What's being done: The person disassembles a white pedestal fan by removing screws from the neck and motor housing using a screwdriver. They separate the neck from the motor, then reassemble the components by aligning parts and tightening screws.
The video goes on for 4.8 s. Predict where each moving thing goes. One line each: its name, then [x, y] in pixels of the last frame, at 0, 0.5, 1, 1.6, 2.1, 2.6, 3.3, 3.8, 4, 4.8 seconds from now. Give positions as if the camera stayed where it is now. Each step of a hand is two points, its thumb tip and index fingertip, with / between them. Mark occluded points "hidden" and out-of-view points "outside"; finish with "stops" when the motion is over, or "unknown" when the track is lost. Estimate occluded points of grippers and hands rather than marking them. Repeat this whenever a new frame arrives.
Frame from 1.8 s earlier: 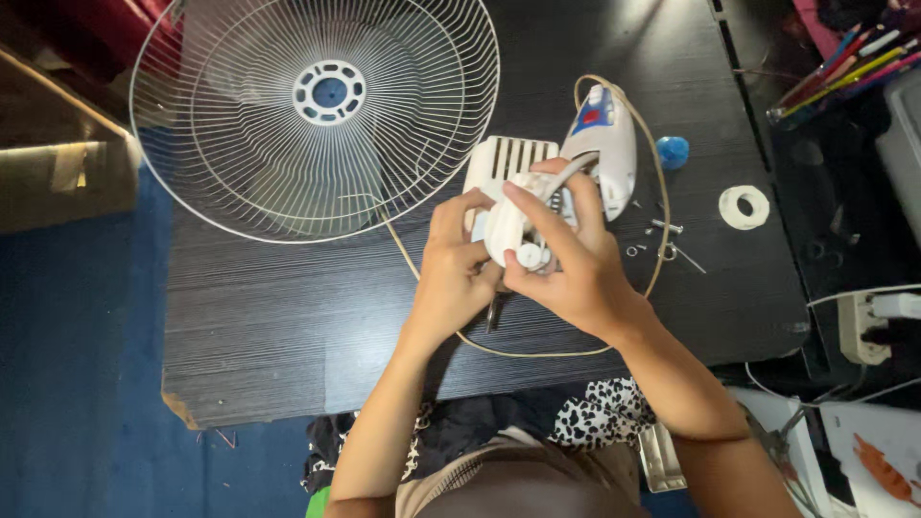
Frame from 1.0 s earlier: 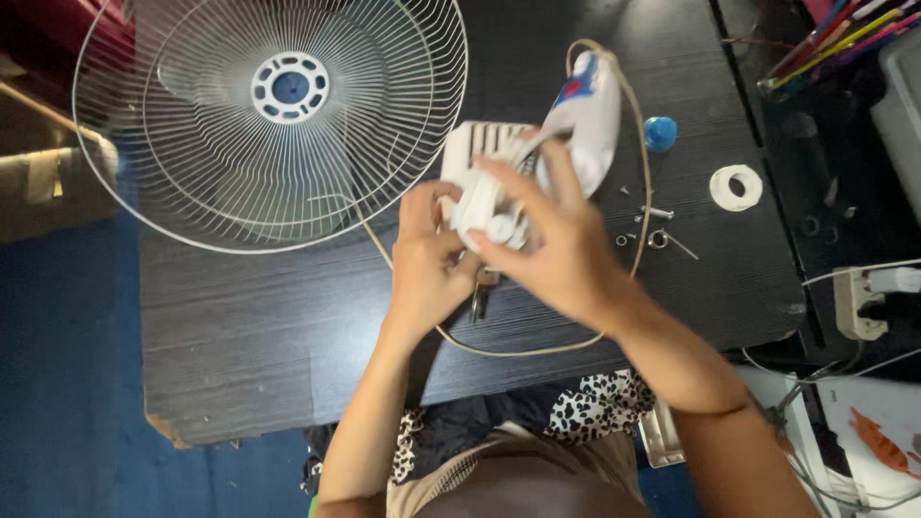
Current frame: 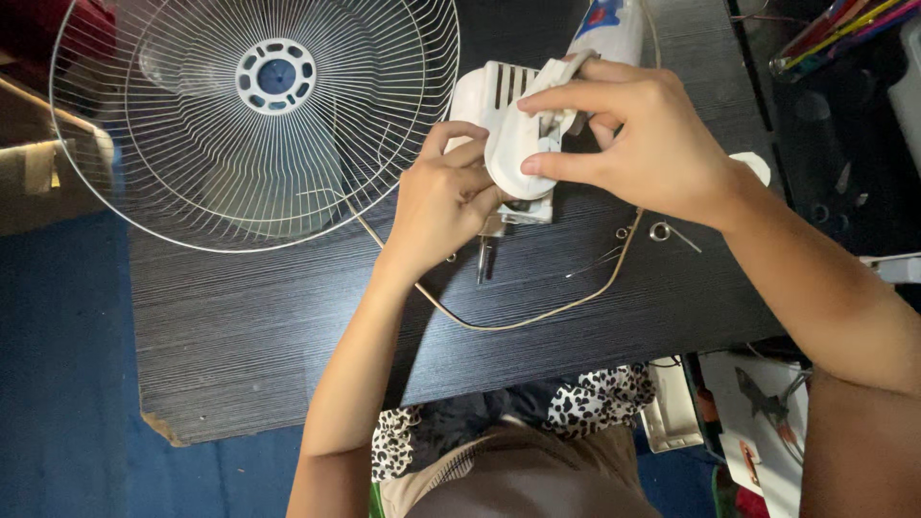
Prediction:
white fan motor housing with neck joint: [507, 137] [510, 137] [504, 144] [505, 146] [498, 150] [499, 151] [494, 154] [494, 154] [490, 149] [491, 145]
white fan column with blue control panel: [607, 32] [611, 36] [607, 37] [624, 17] [607, 52] stops
black-handled screwdriver: hidden hidden hidden hidden [667, 180] [581, 194] [557, 205] [517, 185] [555, 188] [524, 215]
left hand: [507, 195]/[509, 177] [509, 199]/[512, 178] [497, 202]/[504, 187] [508, 211]/[463, 120] [518, 191]/[494, 126] [524, 191]/[492, 128] [517, 193]/[491, 129] [524, 197]/[489, 131] [522, 196]/[485, 130] [511, 200]/[480, 132]
right hand: [534, 173]/[527, 111] [549, 187]/[534, 128] [557, 160]/[535, 107] [517, 133]/[546, 80] [797, 157]/[729, 166] [774, 232]/[677, 257] [667, 208]/[639, 250] [527, 296]/[611, 263] [562, 248]/[560, 177] [536, 240]/[552, 233]

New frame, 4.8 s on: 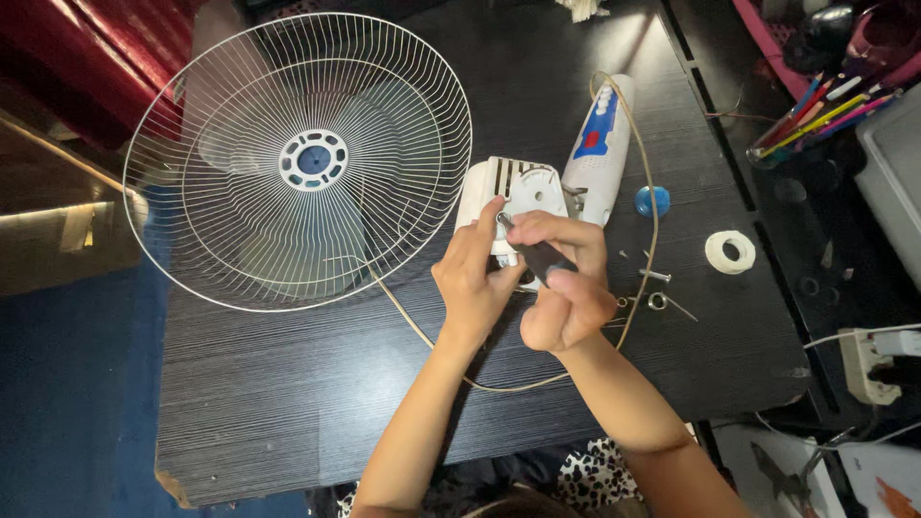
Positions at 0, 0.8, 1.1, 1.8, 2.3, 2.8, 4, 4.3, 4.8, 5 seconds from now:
black-handled screwdriver: [540, 256] [560, 226] [562, 231] [571, 214] [581, 209] [576, 208] [582, 203] [574, 210] stops
left hand: [522, 254]/[499, 199] [529, 254]/[502, 200] [530, 253]/[505, 199] [537, 251]/[512, 198] [537, 250]/[512, 197] [536, 250]/[513, 197] [531, 257]/[507, 225] [530, 259]/[506, 221] stops
right hand: [549, 276]/[561, 269] [559, 243]/[591, 225] [587, 258]/[596, 224] [590, 223]/[613, 196] [614, 218]/[639, 192] [578, 238]/[615, 207] [585, 211]/[638, 175] [577, 244]/[617, 209] [582, 233]/[611, 208] [611, 253]/[617, 221]

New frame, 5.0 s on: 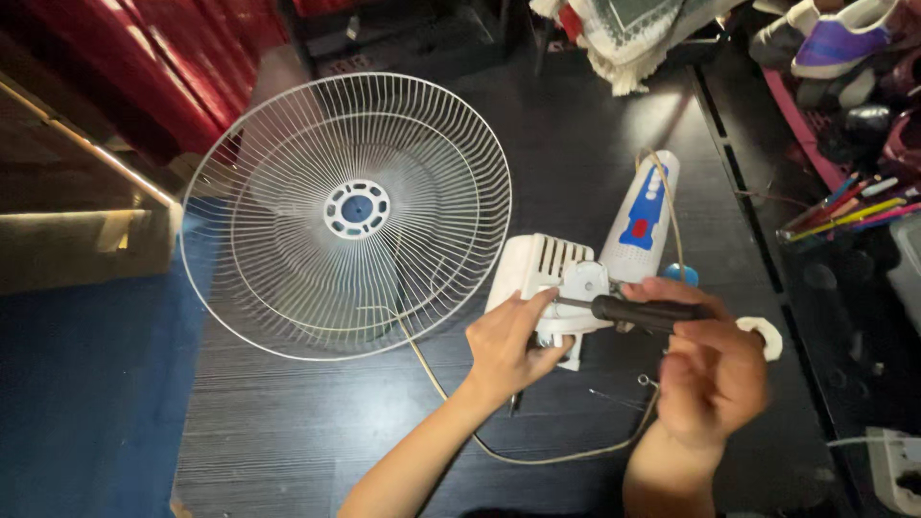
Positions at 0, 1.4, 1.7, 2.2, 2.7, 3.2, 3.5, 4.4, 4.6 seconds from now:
black-handled screwdriver: [632, 311] [611, 305] [593, 300] [598, 302] [661, 370] [689, 374] [682, 392] [621, 286] [640, 287]
beige power cord: [626, 443] [626, 443] [626, 443] [626, 443] [626, 443] [642, 454] [646, 497] outside outside
left hand: [568, 331]/[553, 287] [563, 329]/[542, 277] [563, 330]/[542, 278] [560, 334]/[539, 279] [551, 329]/[543, 284] [552, 332]/[545, 289] [557, 333]/[547, 289] [559, 337]/[549, 294] [560, 341]/[524, 279]
right hand: [670, 359]/[676, 325] [570, 307]/[582, 291] [559, 304]/[569, 298] [571, 305]/[584, 296] [640, 377]/[649, 375] [666, 364]/[676, 368] [652, 375]/[657, 377] [573, 298]/[570, 266] [591, 296]/[590, 269]

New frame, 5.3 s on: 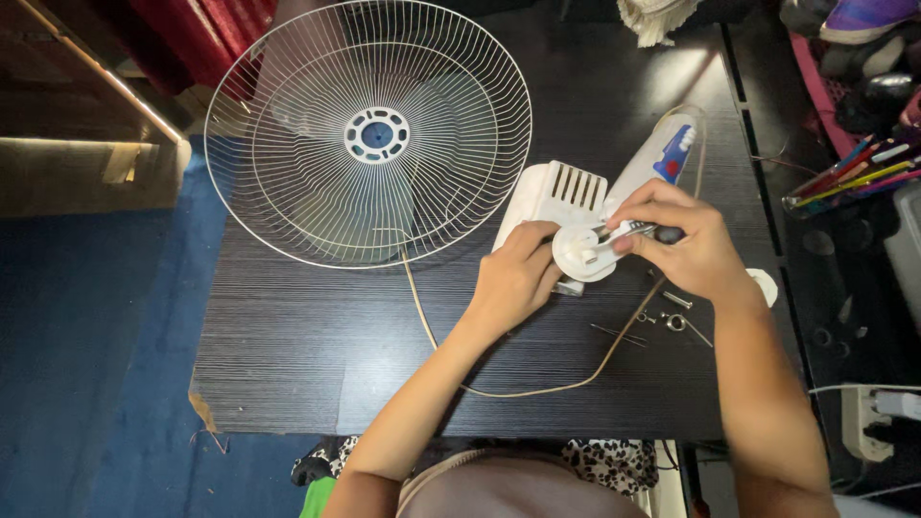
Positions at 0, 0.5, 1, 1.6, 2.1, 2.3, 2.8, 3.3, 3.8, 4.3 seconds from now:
white fan column with blue control panel: [658, 161] [656, 156] [668, 154] [659, 167] [651, 153] [652, 151] [642, 145] [650, 145] stops
left hand: [563, 263]/[561, 245] [555, 266]/[559, 254] [554, 271]/[554, 254] [561, 274]/[549, 255] [558, 267]/[558, 244] [561, 267]/[556, 248] [562, 263]/[556, 246] [560, 266]/[558, 235] [587, 279]/[542, 218] [557, 315]/[514, 219]
right hand: [616, 249]/[612, 222] [614, 242]/[604, 215] [605, 243]/[593, 210] [575, 262]/[630, 189] [565, 247]/[607, 164] [571, 251]/[600, 165] [565, 258]/[590, 166] [565, 254]/[594, 166] [554, 231]/[602, 163] [551, 226]/[597, 160]

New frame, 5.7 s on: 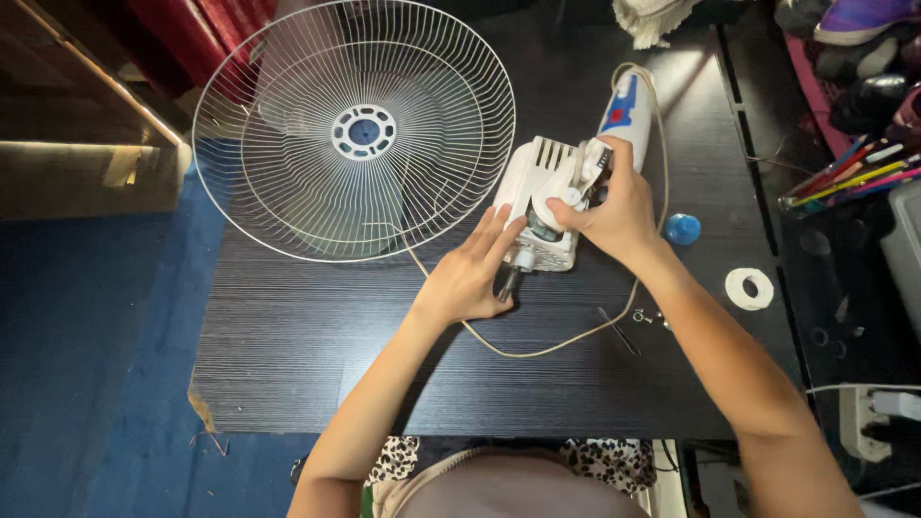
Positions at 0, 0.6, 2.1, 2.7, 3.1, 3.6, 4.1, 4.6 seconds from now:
left hand: [508, 300]/[522, 216] [511, 268]/[515, 206] [511, 259]/[524, 197] [506, 271]/[523, 198] [506, 275]/[523, 200] [504, 284]/[507, 210] [506, 283]/[503, 210] [502, 283]/[507, 221]
right hand: [550, 203]/[598, 140] [538, 192]/[584, 133] [671, 188]/[666, 170] [675, 326]/[676, 315] [692, 330]/[697, 319] [667, 336]/[668, 326] [657, 333]/[658, 326] [654, 337]/[661, 328]

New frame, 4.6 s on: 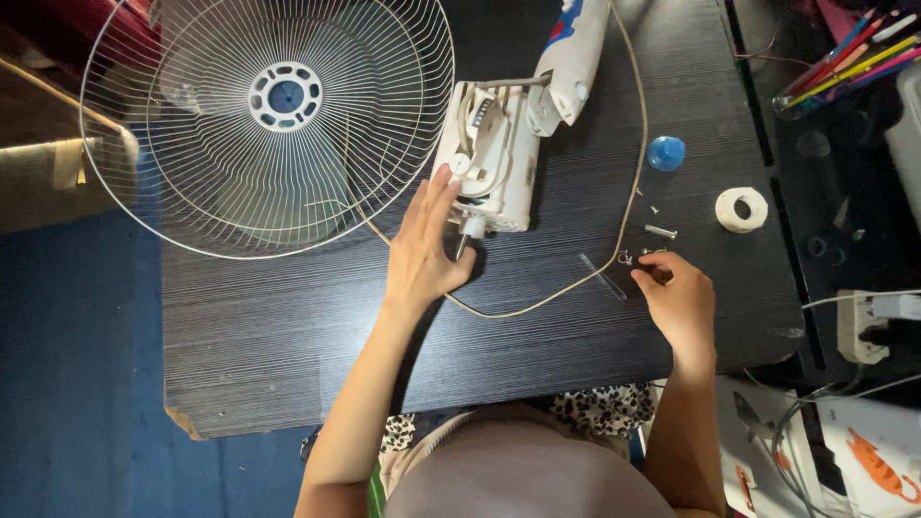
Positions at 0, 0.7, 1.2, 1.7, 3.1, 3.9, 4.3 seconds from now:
small metal screw: [633, 260] [636, 259] [625, 252] [674, 224] [447, 176] stops
right hand: [636, 272]/[642, 261] [643, 263]/[645, 252] [630, 249]/[635, 247] [673, 230]/[681, 225] [461, 187]/[452, 176] [464, 178]/[462, 178] [466, 178]/[464, 178]

